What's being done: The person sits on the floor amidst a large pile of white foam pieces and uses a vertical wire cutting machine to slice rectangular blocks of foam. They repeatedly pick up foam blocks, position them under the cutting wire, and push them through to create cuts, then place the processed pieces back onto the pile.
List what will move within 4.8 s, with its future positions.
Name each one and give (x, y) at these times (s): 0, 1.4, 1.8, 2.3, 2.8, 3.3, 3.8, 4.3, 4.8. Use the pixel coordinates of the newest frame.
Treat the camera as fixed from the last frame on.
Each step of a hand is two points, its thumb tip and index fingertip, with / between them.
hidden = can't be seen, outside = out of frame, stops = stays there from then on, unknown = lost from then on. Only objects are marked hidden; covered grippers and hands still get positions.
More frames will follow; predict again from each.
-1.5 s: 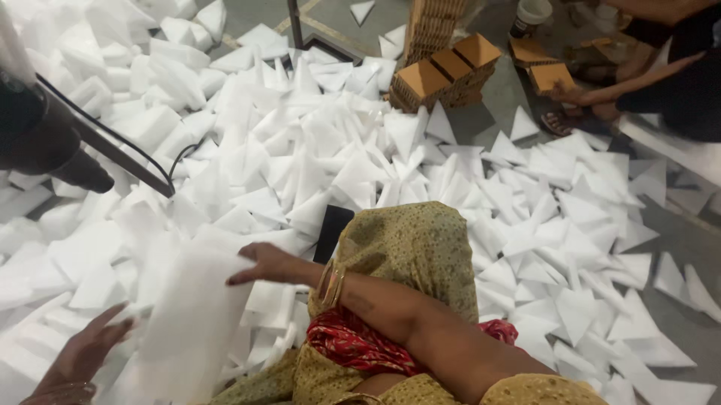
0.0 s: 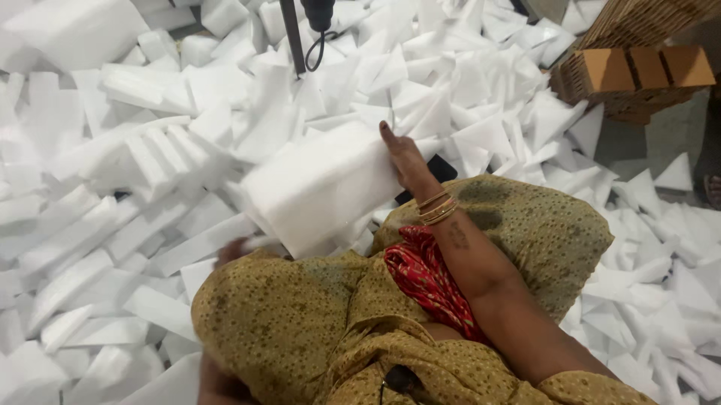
long white foam box: (324, 188) (340, 194) (331, 199) (329, 201) (330, 197) (317, 237) (327, 208) (314, 188) (297, 183)
square white foam piece: hidden (217, 219) (217, 219) (231, 228) (221, 172) (342, 174) (347, 142) (362, 133) (355, 144)
left hand: (245, 248)/(222, 243) (257, 258)/(234, 234) (215, 217)/(174, 219) (226, 229)/(199, 233) (181, 173)/(184, 181) (314, 146)/(308, 168) (288, 145)/(268, 138) (245, 144)/(227, 150) (251, 159)/(227, 139)
right hand: (382, 121)/(391, 152) (373, 131)/(392, 150) (364, 140)/(373, 156) (362, 139)/(370, 154) (362, 129)/(371, 146) (385, 132)/(361, 132) (379, 129)/(372, 112) (398, 120)/(387, 113) (392, 133)/(385, 126)

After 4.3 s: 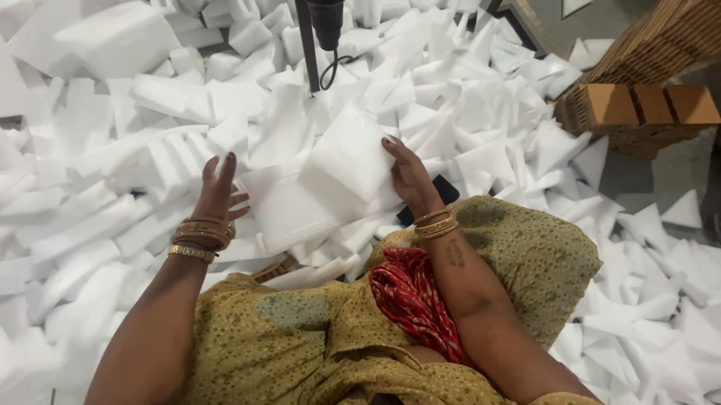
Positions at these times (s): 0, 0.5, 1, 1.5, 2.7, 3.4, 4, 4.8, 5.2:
long white foam box: (302, 202) (286, 197) (302, 195) (304, 186) (301, 189) (305, 191) (282, 163) (278, 149) (289, 168)
square white foam piece: (351, 152) (345, 162) (382, 178) (378, 163) (375, 161) (380, 164) (364, 132) (360, 115) (371, 142)
left hand: (235, 157)/(221, 162) (243, 171)/(222, 152) (234, 173)/(223, 172) (242, 176)/(229, 160) (241, 174)/(227, 159) (243, 175)/(232, 162) (209, 163)/(197, 150) (200, 151)/(188, 138) (216, 165)/(205, 151)
right hand: (385, 141)/(376, 135) (380, 153)/(376, 147) (389, 151)/(381, 149) (388, 147)/(369, 143) (383, 146)/(370, 145) (379, 141)/(372, 139) (369, 102)/(356, 90) (358, 82)/(339, 69) (365, 114)/(349, 97)

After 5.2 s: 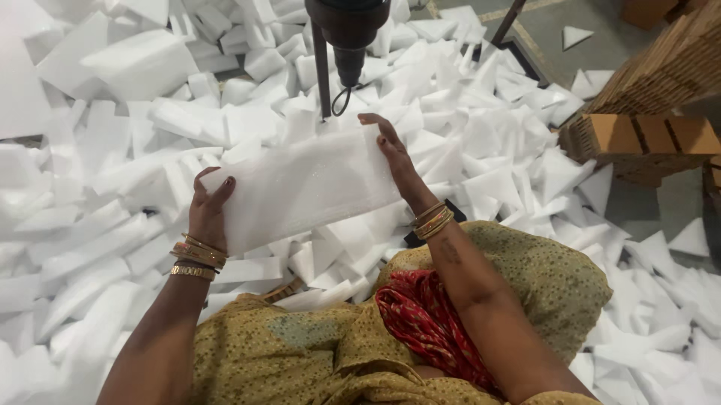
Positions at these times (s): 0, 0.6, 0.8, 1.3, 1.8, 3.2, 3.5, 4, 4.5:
long white foam box: (302, 187) (331, 207) (355, 184) (427, 171) (378, 238) (375, 209) (376, 205) (392, 177) (404, 134)
square white foam piece: (383, 163) (400, 179) (416, 147) (454, 106) (342, 167) (295, 209) (296, 204) (320, 171) (334, 119)
left hand: (231, 182)/(221, 168) (259, 189)/(253, 193) (279, 178)/(279, 191) (354, 202)/(348, 209) (324, 193)/(319, 180) (286, 197)/(290, 174) (298, 168)/(298, 168) (327, 144)/(322, 126) (322, 102)/(324, 95)
right hand: (378, 136)/(362, 120) (420, 162)/(404, 152) (450, 184)/(413, 181) (455, 185)/(444, 178) (415, 208)/(402, 215) (445, 170)/(427, 170) (464, 178)/(442, 182) (460, 175)/(451, 169) (476, 147)/(467, 140)

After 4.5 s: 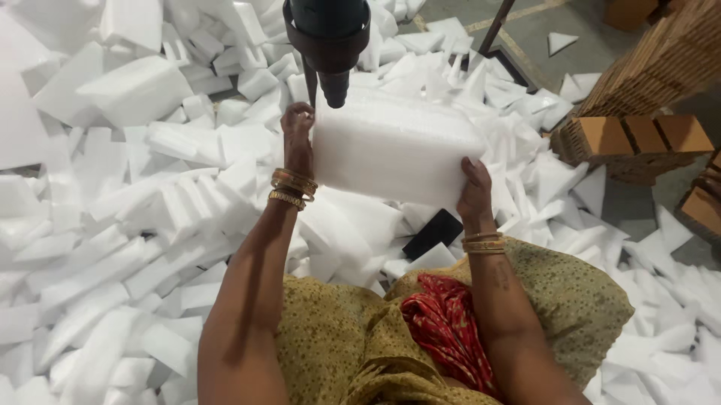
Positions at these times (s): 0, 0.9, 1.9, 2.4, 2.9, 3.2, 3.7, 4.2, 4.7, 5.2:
long white foam box: (394, 149) (366, 201) (397, 201) (415, 171) (425, 197) (428, 218) (441, 215) (411, 199) (395, 185) (395, 140)
square white foam piece: (322, 137) (292, 202) (321, 199) (335, 163) (352, 192) (356, 221) (368, 214) (355, 213) (334, 197) (331, 148)
left hand: (309, 122)/(311, 114) (281, 172)/(276, 147) (326, 191)/(309, 165) (336, 148)/(330, 130) (357, 176)/(339, 148) (349, 188)/(341, 167) (379, 203)/(354, 179) (343, 198)/(331, 186) (338, 176)/(302, 169) (321, 116)/(291, 127)
right hand: (468, 157)/(458, 150) (435, 197)/(424, 187) (489, 179)/(493, 178) (395, 149)/(401, 118) (399, 170)/(401, 148) (408, 197)/(406, 176) (416, 194)/(417, 173) (398, 232)/(393, 209) (375, 207)/(383, 180) (379, 149)/(392, 127)

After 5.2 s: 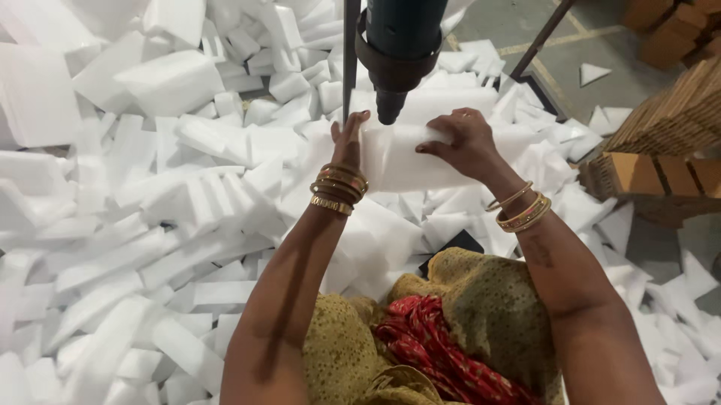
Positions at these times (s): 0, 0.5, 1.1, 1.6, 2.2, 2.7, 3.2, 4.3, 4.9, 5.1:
long white foam box: (434, 144) (423, 186) (411, 235) (354, 224) (346, 266) (393, 252) (444, 197) (436, 256) (444, 256) (444, 256)
square white foam piece: (371, 146) (360, 190) (357, 228) (279, 230) (276, 271) (325, 266) (378, 208) (367, 270) hidden hidden
square white foam piece: hidden hidden hidden hidden hidden (208, 197) (217, 201) (306, 204) (392, 211) (400, 196)
left hand: (367, 114)/(333, 124) (351, 153)/(348, 157) (356, 175)/(344, 165) (300, 178)/(289, 170) (215, 301)/(200, 290) (253, 305)/(225, 295) (242, 232)/(219, 204) (261, 224)/(266, 201) (354, 225)/(360, 198) (368, 223)/(355, 179)
right hand: (417, 151)/(432, 131) (390, 190)/(401, 170) (387, 210)/(386, 212) (402, 202)/(399, 192) (393, 238)/(393, 223) (420, 254)/(421, 233) (453, 227)/(463, 213) (434, 234)/(421, 202) (434, 230)/(421, 211) (447, 213)/(442, 200)

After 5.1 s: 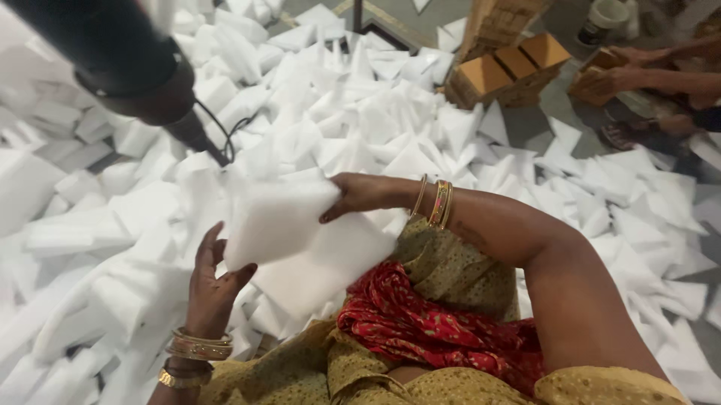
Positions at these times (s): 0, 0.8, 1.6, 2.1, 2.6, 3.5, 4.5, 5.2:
long white foam box: (327, 268) (337, 226) (354, 217) (343, 245) (313, 277) (247, 279) (274, 261) (251, 261)
square white foam piece: hidden (252, 255) (273, 260) (272, 290) (228, 313) (182, 331) (215, 332) (166, 321)
square white foam piece: (279, 223) (349, 109) (366, 78) (346, 123) (357, 151) (333, 197) (351, 166) (340, 174)
left hand: (253, 269)/(222, 230) (270, 264)/(250, 224) (295, 307)/(238, 206) (251, 253)/(249, 206) (202, 247)/(236, 246) (126, 299)/(172, 282) (163, 299)/(190, 284) (165, 298)/(162, 282)
right hand: (325, 221)/(320, 208) (384, 143)/(376, 141) (389, 119)/(388, 138) (371, 148)/(388, 162) (374, 149)/(372, 145) (328, 195)/(332, 177) (347, 153)/(335, 149) (330, 154)/(314, 151)

